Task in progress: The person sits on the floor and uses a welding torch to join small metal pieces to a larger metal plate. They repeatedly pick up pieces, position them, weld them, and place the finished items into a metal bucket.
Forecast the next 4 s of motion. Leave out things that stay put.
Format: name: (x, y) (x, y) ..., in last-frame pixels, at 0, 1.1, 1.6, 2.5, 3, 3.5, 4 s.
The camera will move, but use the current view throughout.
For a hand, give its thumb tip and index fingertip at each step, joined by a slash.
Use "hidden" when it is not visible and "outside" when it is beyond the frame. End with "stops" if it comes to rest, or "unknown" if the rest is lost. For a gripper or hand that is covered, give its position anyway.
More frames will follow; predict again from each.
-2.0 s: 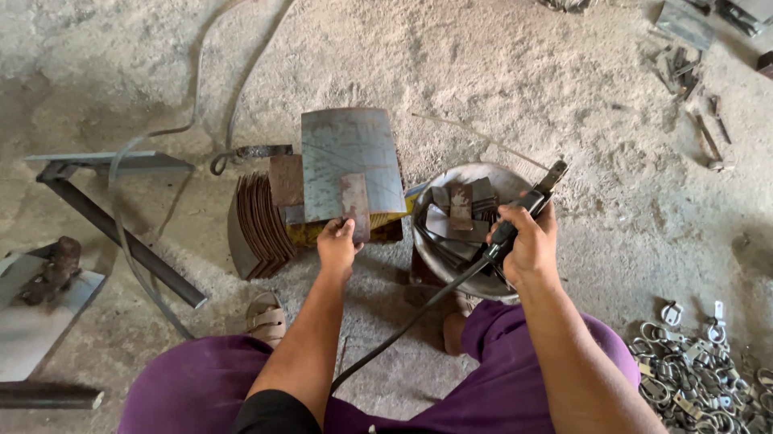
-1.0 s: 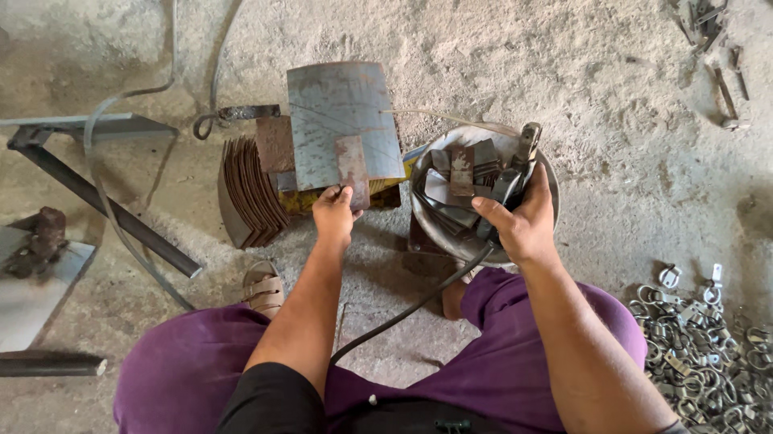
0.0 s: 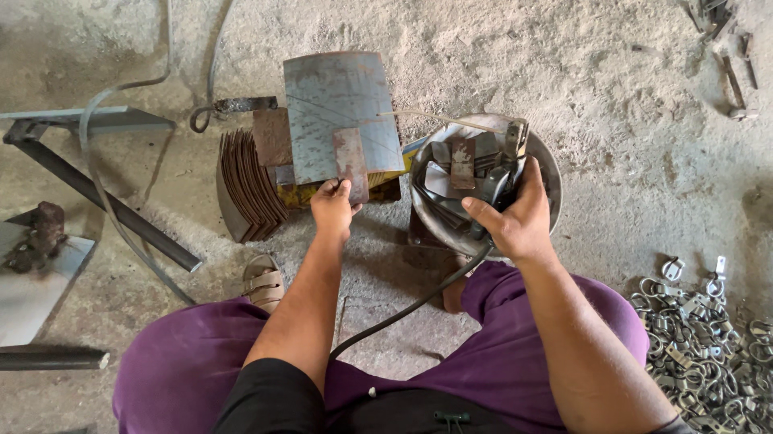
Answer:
welding electrode holder with rod: (502, 178) (447, 201) (448, 198) (422, 219) (449, 200) stops
right hand: (468, 201)/(498, 157) (418, 230)/(457, 177) (419, 228)/(458, 179) (406, 242)/(431, 195) (418, 228)/(469, 168) (418, 225)/(458, 190) (420, 225)/(457, 191)

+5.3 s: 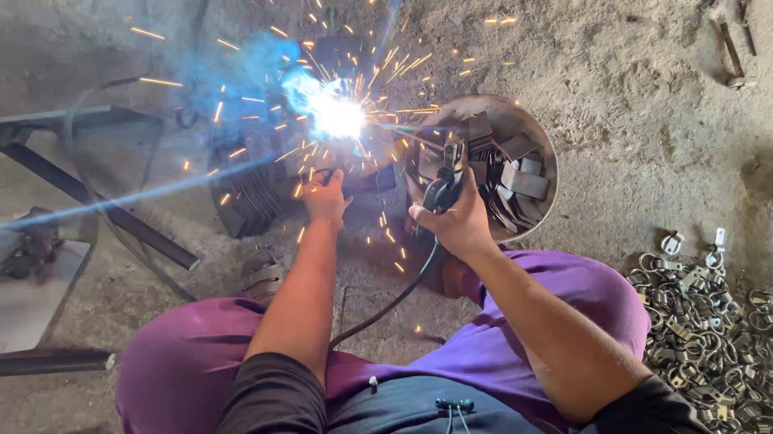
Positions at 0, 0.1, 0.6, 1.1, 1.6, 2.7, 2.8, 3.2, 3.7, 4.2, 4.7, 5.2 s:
welding electrode holder with rod: (444, 182) (444, 182) (443, 183) (405, 216) (328, 282) (323, 278) (321, 276) (325, 272) (327, 271) stops
small rusty rectangular metal strip: (343, 156) (343, 156) (345, 159) (350, 154) (366, 152) hidden hidden (371, 158) hidden hidden hidden hidden
large curved gray metal plate: (332, 104) (332, 104) (332, 104) (335, 107) (343, 104) hidden hidden (347, 96) (346, 103) (345, 101) stops
left hand: (340, 172)/(341, 174) (340, 171)/(341, 173) (339, 171)/(339, 174) (348, 177)/(349, 182) (362, 189)/(368, 195) (364, 193)/(367, 198) (365, 194)/(367, 200) stops
right hand: (413, 211)/(445, 180) (413, 212)/(444, 181) (412, 210)/(437, 185) (374, 250)/(409, 189) (329, 314)/(329, 260) (327, 302)/(328, 261) (325, 302)/(322, 256) (327, 303)/(329, 247) (330, 302)/(332, 246) (332, 305)/(331, 247) (337, 304)/(338, 251) (332, 298)/(336, 246)

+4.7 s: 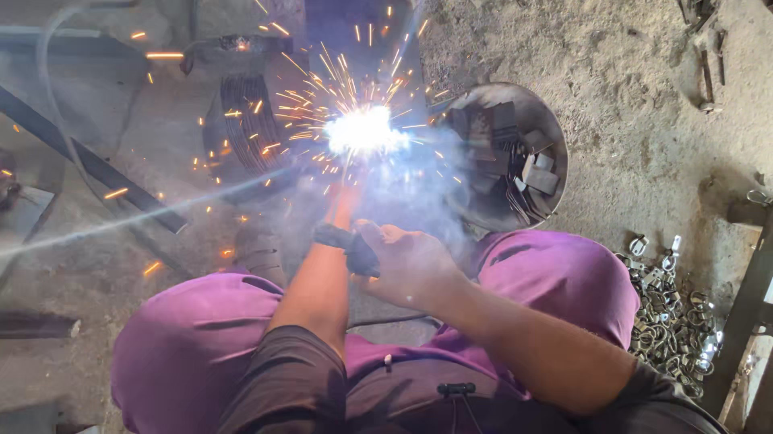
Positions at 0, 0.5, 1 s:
welding electrode holder with rod: (358, 248) (360, 243) (502, 157)
left hand: (370, 171)/(356, 176) (370, 170)/(358, 180) (371, 196)/(361, 166)
right hand: (360, 280)/(363, 227) (359, 275)/(366, 221) (461, 168)/(498, 128)

